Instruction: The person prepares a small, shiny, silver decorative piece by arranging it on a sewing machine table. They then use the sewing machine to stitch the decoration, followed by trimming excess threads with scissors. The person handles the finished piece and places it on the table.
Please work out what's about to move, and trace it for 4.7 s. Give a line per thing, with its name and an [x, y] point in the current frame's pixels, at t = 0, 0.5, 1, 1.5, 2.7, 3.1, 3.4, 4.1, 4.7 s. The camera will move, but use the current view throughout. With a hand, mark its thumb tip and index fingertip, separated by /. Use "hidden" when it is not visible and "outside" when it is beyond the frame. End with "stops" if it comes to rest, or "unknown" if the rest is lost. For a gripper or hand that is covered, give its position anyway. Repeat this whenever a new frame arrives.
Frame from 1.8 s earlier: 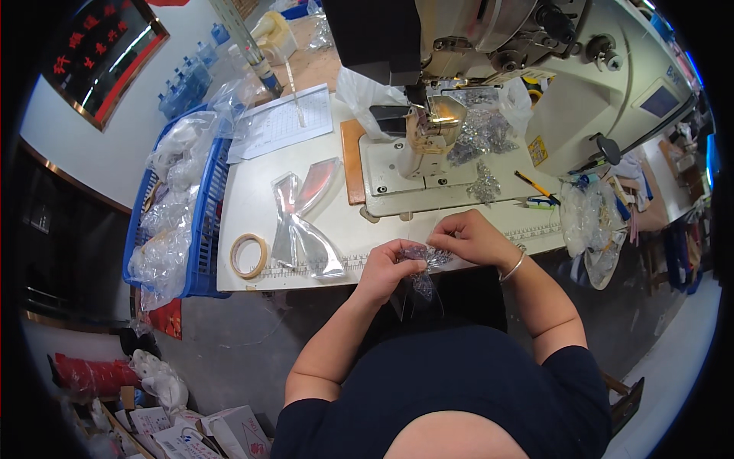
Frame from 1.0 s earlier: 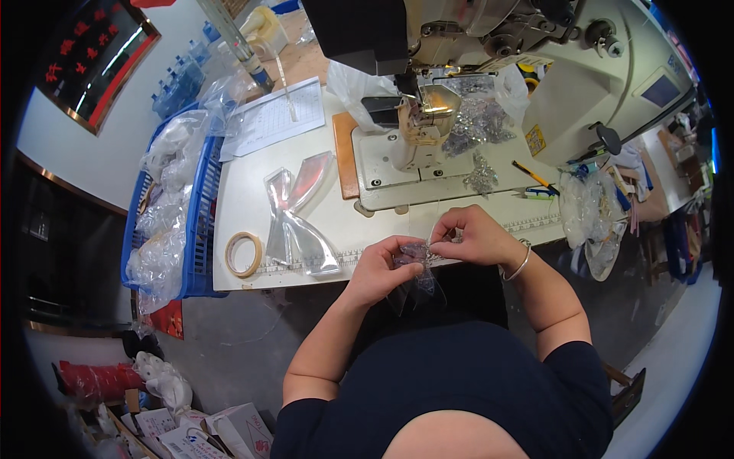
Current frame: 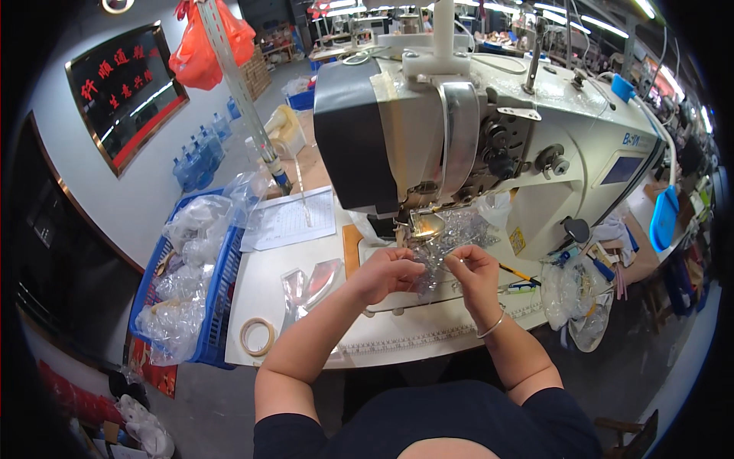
silver rhinestone butterfly on clear strap: [430, 269] [405, 243] [405, 242] [404, 244] [391, 308] [409, 324] [405, 328] [405, 327] [411, 344]
small thread snips: [520, 286] [520, 286] [520, 286] [520, 286] [520, 286] [514, 288] [477, 302] [550, 362] [429, 338]
left hand: [419, 265]/[425, 262] [399, 227]/[402, 225] [396, 213]/[401, 219] [399, 204]/[406, 212] [370, 310]/[378, 302] [395, 330]/[395, 323] [396, 335]/[393, 330] [389, 339]/[395, 337] [396, 347]/[398, 347]
right hand: [447, 259]/[449, 260] [429, 232]/[433, 235] [427, 232]/[431, 233] [427, 235]/[430, 237] [453, 291]/[454, 286] [524, 294]/[520, 289] [479, 307]/[474, 289] [544, 370]/[546, 350] [440, 342]/[436, 331]

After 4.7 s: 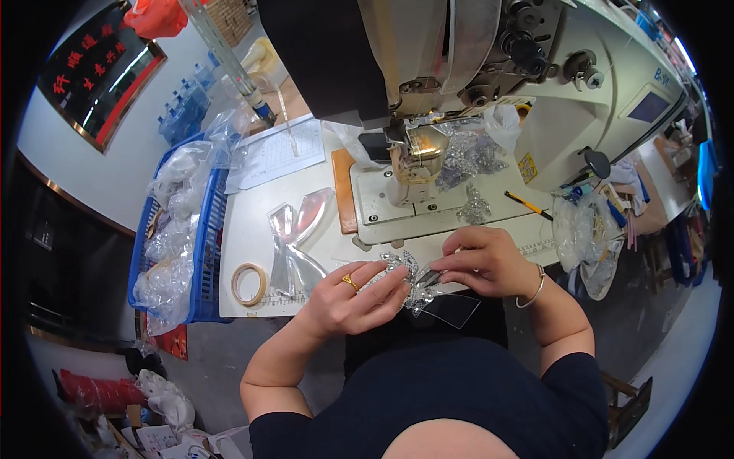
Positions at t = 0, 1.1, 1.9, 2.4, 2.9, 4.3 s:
silver rhinestone butterfly on clear strap: [413, 285] [412, 271] [402, 237] [399, 266] stops
small thread snips: [434, 277] [475, 228] [449, 228] [440, 242] [430, 237] [431, 235]
left hand: [396, 288]/[398, 289] [387, 279]/[390, 264] [371, 268]/[380, 257] [392, 264]/[387, 245] [380, 264]/[383, 239] [378, 260]/[381, 244]
right hand: [446, 282]/[441, 269] [463, 249]/[452, 225] [426, 240]/[429, 239] [417, 254]/[416, 245] [409, 249]/[409, 246] [410, 246]/[411, 243]

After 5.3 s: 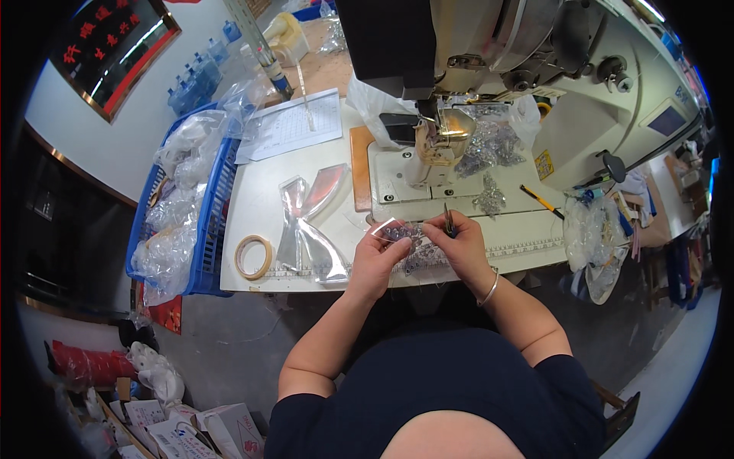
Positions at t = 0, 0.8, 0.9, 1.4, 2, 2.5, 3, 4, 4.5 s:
silver rhinestone butterfly on clear strap: [415, 247] [412, 249] [413, 247] [411, 247] [402, 251] [397, 242] [395, 244] [411, 241] [415, 241]
small thread snips: [450, 223] [452, 228] [454, 229] [454, 228] [468, 227] [462, 240] [462, 241] [457, 237] [459, 233]
left hand: [407, 241]/[402, 224] [411, 242]/[404, 226] [412, 242]/[406, 226] [409, 240]/[405, 225] [408, 251]/[412, 224] [404, 246]/[418, 217] [399, 249]/[413, 220] [411, 235]/[414, 210] [408, 243]/[417, 220]
right hand: [426, 230]/[428, 228] [427, 236]/[429, 234] [428, 235]/[429, 234] [427, 235]/[428, 235] [448, 214]/[448, 199] [434, 246]/[436, 233] [431, 246]/[437, 235] [429, 236]/[431, 223] [431, 234]/[431, 231]

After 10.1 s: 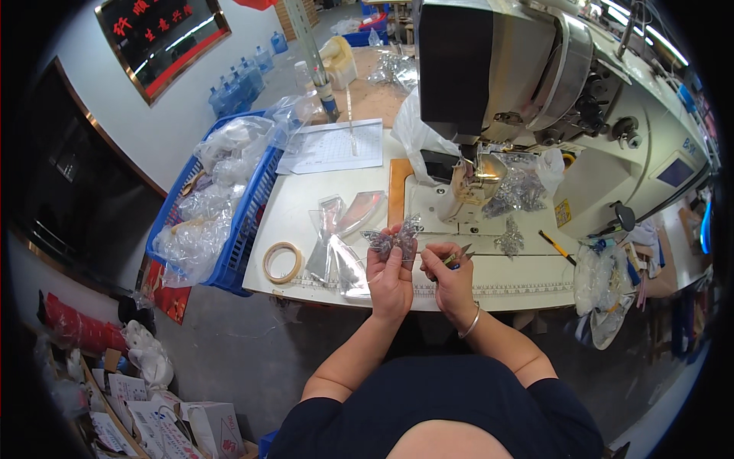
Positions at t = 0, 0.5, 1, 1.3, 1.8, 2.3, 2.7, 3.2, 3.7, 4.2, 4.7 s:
silver rhinestone butterfly on clear strap: [393, 240] [396, 241] [393, 242] [394, 243] [395, 242] [426, 249] [421, 256] [423, 259] [424, 258] [438, 273] [438, 276]
small thread snips: [455, 258] [463, 256] [461, 257] [456, 258] [453, 259] [477, 250] [490, 248] [501, 245] [512, 241] [448, 234] [448, 238]
left hand: [398, 251]/[386, 228] [412, 261]/[385, 225] [412, 251]/[383, 229] [411, 252]/[384, 230] [404, 255]/[384, 229] [406, 291]/[363, 264] [416, 264]/[408, 234] [420, 268]/[409, 235] [425, 269]/[415, 234] [423, 266]/[437, 249] unknown
right hand: [426, 253]/[430, 250] [431, 252]/[434, 251] [428, 255]/[433, 253] [426, 255]/[430, 253] [426, 257]/[439, 244] [447, 257]/[436, 245] [475, 240]/[464, 238] [480, 241]/[470, 241] [479, 236]/[480, 225] [430, 258]/[434, 243] [434, 258]/[438, 242]

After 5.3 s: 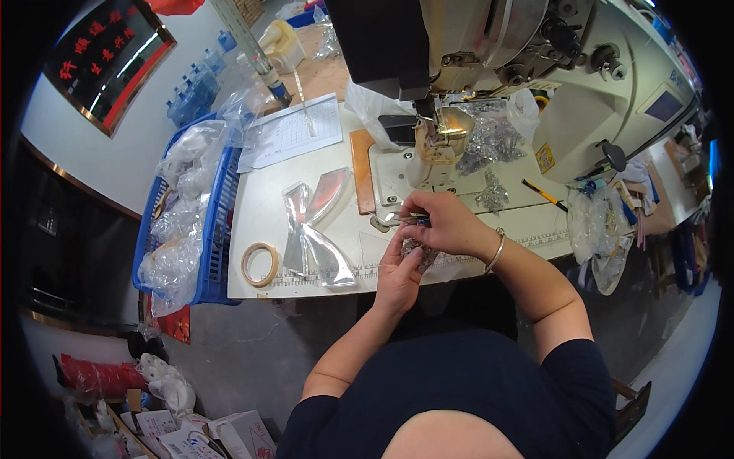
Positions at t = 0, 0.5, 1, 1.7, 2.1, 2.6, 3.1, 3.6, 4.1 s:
silver rhinestone butterfly on clear strap: [415, 250] [408, 244] [404, 246] [404, 222] [403, 219] [410, 228] [449, 250] [451, 173] [444, 148]
small thread snips: [413, 219] [440, 224] [440, 230] [509, 212] [527, 214] [527, 214] [527, 214] hidden hidden
small silver rhinestone ornament: [492, 193] [492, 193] [492, 193] [529, 180] [533, 183] [533, 183] [533, 183] [533, 183] hidden
left hand: [416, 251]/[408, 220] [403, 247]/[392, 216] [401, 249]/[393, 226] [395, 231]/[396, 220] [396, 234]/[409, 228] [414, 250]/[425, 238] [450, 263]/[464, 206] [435, 179]/[428, 173] [430, 139]/[442, 80]
right hand: [409, 231]/[410, 215] [430, 243]/[436, 229] [428, 249]/[436, 235] [504, 216]/[515, 201] [447, 253]/[425, 241] [436, 240]/[431, 244] [464, 239]/[466, 238] [469, 155]/[473, 161] [456, 120]/[471, 130]

